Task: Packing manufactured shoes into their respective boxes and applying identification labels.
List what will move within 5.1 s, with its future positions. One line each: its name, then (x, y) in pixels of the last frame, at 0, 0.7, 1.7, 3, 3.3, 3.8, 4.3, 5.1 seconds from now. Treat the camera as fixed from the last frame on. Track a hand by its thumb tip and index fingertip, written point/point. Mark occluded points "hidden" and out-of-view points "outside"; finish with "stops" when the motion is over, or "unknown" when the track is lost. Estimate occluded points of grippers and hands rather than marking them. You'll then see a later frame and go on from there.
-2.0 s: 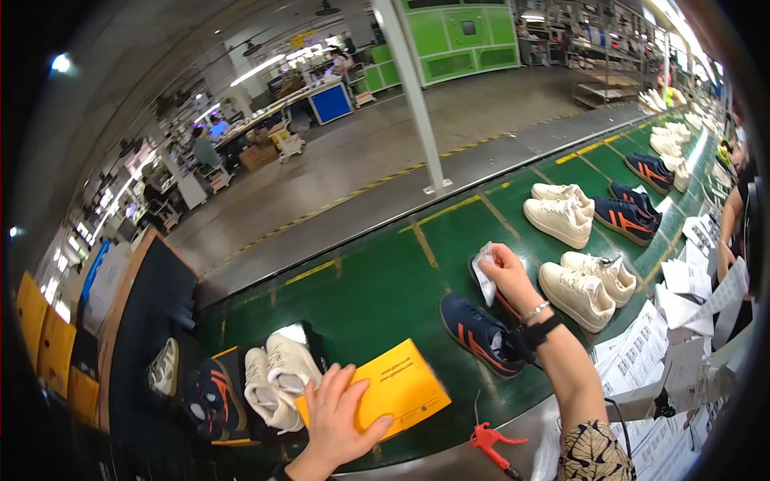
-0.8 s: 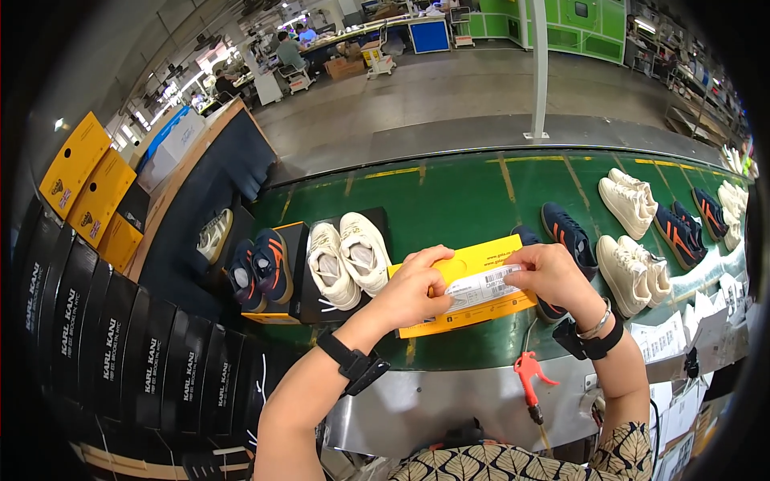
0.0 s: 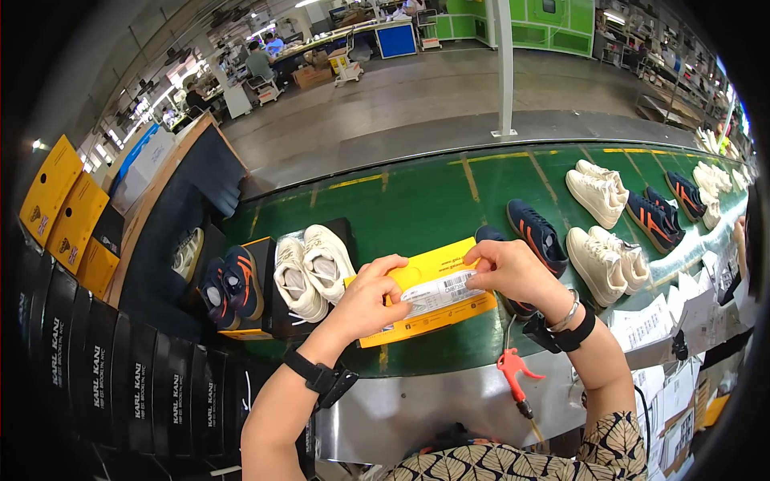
yellow and dark grey Gola shoe box: (423, 291) (424, 289) (452, 341) (421, 269) stops
white barcode label: (440, 291) (438, 291) (484, 398) hidden hidden hidden hidden hidden
red air blow gun: (511, 367) (511, 367) (512, 371) (571, 277) (573, 331) (571, 336) (586, 341) (586, 341)
pair of navy sneakers with orange stripes: (521, 247) (521, 247) (521, 247) (521, 247) (521, 247) (521, 247) (519, 253) (421, 240)
black Karl Kani shoe box: (247, 409) (247, 409) (247, 409) (247, 409) (247, 409) (247, 409) (247, 409) (294, 425)
left hand: (406, 308)/(392, 304) (401, 284)/(398, 265) (449, 416)/(454, 394) (432, 342)/(431, 311) (431, 339)/(431, 307) (434, 340)/(424, 302) (438, 341)/(425, 302) (422, 368)/(415, 344)
right hand: (474, 283)/(472, 263) (479, 269)/(482, 244) (508, 394)/(527, 361) (554, 294)/(557, 279) (564, 341)/(569, 324) (559, 334)/(576, 310) (534, 279)/(531, 259) (420, 256)/(418, 246)

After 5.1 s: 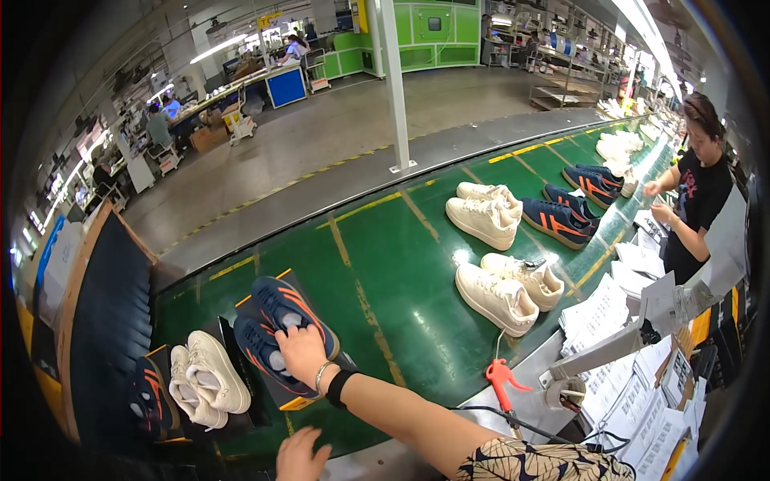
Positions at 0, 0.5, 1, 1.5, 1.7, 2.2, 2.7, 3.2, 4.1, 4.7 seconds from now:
black Karl Kani shoe box: outside outside outside outside (414, 448) (440, 329) (462, 342) (460, 384) (446, 358) (436, 347)
black and white shoe label: hidden hidden hidden hidden hidden (517, 268) (519, 233) (486, 356) (502, 349) (485, 342)
left hand: (326, 452)/(312, 431) outside outside outside outside/(319, 470) (409, 335)/(402, 310) (462, 378)/(445, 339) (498, 368)/(486, 366) (488, 365)/(477, 365) (480, 353)/(465, 358)
right hand: (288, 348)/(282, 338) (416, 400)/(409, 394) (449, 415)/(446, 410) (518, 322)/(518, 317) (523, 300)/(524, 294) (533, 259)/(536, 258) (525, 234)/(522, 217) (511, 342)/(505, 288) (512, 336)/(505, 309) (499, 324)/(492, 293)

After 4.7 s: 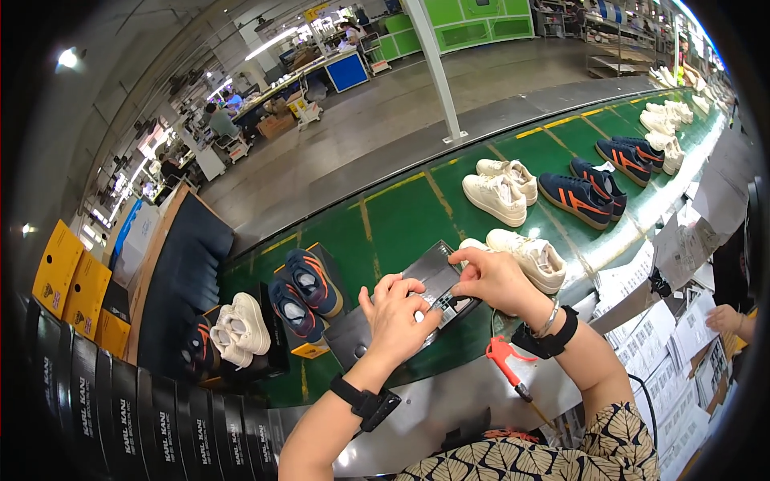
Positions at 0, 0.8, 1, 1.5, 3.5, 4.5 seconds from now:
black Karl Kani shoe box: (403, 307) (427, 326) (404, 316) (403, 268) (395, 265) (395, 265)
black and white shoe label: (443, 308) (461, 324) (438, 304) (449, 313) hidden hidden
pair of white sneakers: (520, 260) (520, 260) (507, 268) (504, 269) (392, 276) (392, 276)
black Karl Kani shoe box: hidden hidden hidden hidden (214, 166) (472, 366)
left hand: (438, 318)/(423, 320) (444, 334)/(422, 287) (401, 295)/(390, 280) (418, 348)/(415, 331) unknown
right hand: (458, 294)/(455, 263) (497, 271)/(500, 248) (538, 285)/(534, 264) (532, 300)/(518, 296) (533, 306)/(530, 297) (517, 209)/(513, 207)

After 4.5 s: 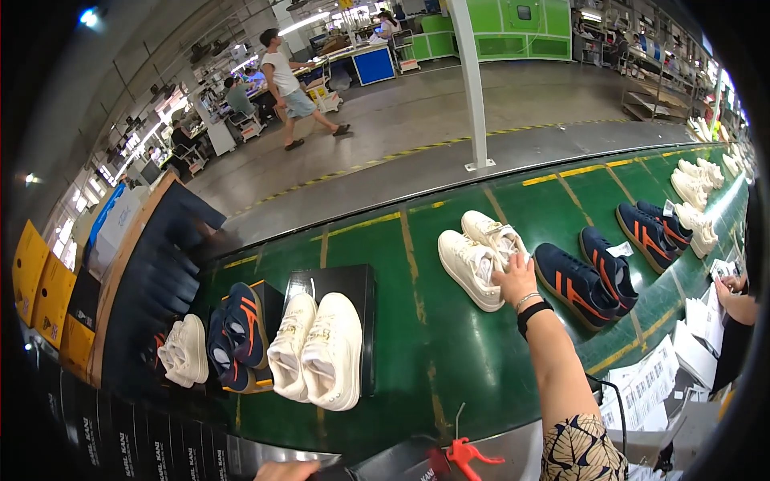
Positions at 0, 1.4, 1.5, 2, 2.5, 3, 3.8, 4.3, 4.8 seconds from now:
black Karl Kani shoe box: (379, 467) outside outside outside outside outside outside outside outside
black and white shoe label: hidden (543, 308) (539, 305) outside outside outside outside outside outside
pair of white sneakers: (481, 259) (515, 355) stops
left hand: outside/(316, 464) outside/(314, 471) outside/(323, 478) outside outside outside outside outside outside
right hand: (499, 281)/(496, 276) (555, 302)/(552, 292) (555, 297)/(553, 285) outside outside outside outside outside (514, 425)/(514, 385)

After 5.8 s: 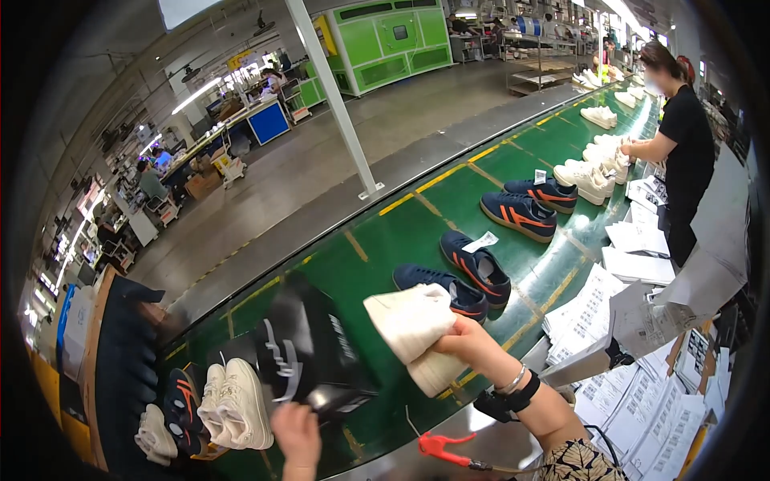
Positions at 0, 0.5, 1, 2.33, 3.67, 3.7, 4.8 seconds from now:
black Karl Kani shoe box: (307, 349) (326, 357) (316, 365) stops
pair of white sneakers: (416, 333) (306, 365) (301, 369) stops
pair of navy sneakers with orange stripes: (457, 280) (457, 280) (454, 281) (456, 282) (498, 256) (499, 257) (488, 261)
left hand: (311, 418)/(303, 409) (386, 431)/(377, 411) (370, 437)/(360, 419) (367, 441)/(358, 426) (390, 433)/(380, 422) (396, 431)/(386, 419) (393, 472)/(387, 468)
right hand: (434, 343)/(421, 324) (316, 406)/(312, 403) (470, 293)/(484, 285) (474, 311)/(481, 309) (511, 286)/(513, 276) (518, 284)/(519, 270) (517, 287)/(503, 275)

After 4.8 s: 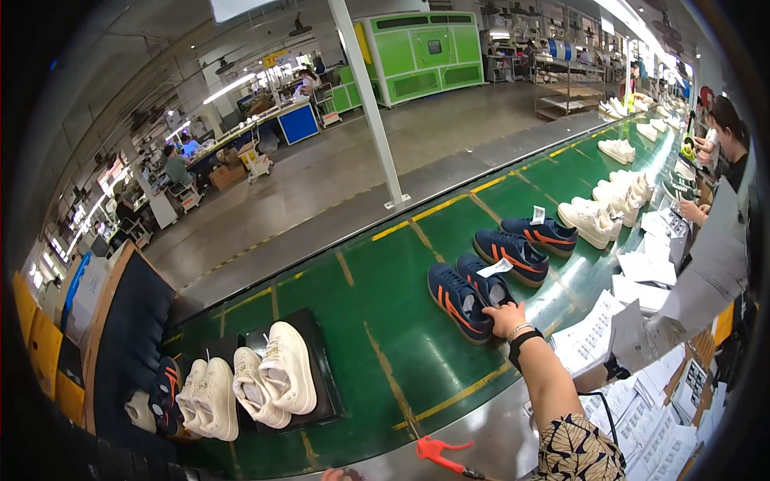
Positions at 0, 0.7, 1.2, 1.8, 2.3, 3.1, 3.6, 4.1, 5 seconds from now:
pair of navy sneakers with orange stripes: (472, 296) (362, 377) outside outside hidden hidden hidden outside outside
pair of navy sneakers with orange stripes: (525, 248) (525, 248) (525, 248) (525, 248) (518, 246) (528, 248) (530, 245) (462, 323) (333, 479)
left hand: (345, 480)/(341, 475) outside/(327, 469) outside outside outside (395, 449)/(378, 460) (389, 449)/(372, 457) outside outside
right hand: (497, 325)/(485, 311) (410, 431)/(396, 424) outside (451, 362)/(446, 356) (535, 261)/(540, 257) (554, 259)/(551, 251) (552, 267)/(550, 262) (503, 333)/(495, 326) (408, 461)/(409, 453)

